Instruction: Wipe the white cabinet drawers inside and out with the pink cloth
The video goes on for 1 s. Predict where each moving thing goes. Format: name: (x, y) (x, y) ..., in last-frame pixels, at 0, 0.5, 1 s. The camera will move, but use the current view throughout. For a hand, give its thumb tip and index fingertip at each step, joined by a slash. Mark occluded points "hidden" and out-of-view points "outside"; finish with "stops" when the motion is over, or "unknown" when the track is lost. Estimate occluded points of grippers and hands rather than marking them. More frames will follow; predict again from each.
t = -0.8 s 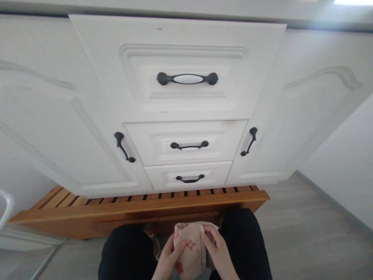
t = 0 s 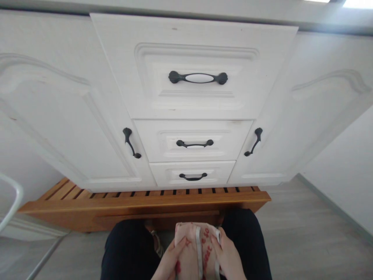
pink cloth: (197, 249) (191, 229) (193, 230)
left hand: (186, 237)/(189, 235) (185, 228)/(192, 217) (192, 239)/(187, 218)
right hand: (214, 235)/(214, 236) (191, 247)/(190, 228) (196, 240)/(192, 233)

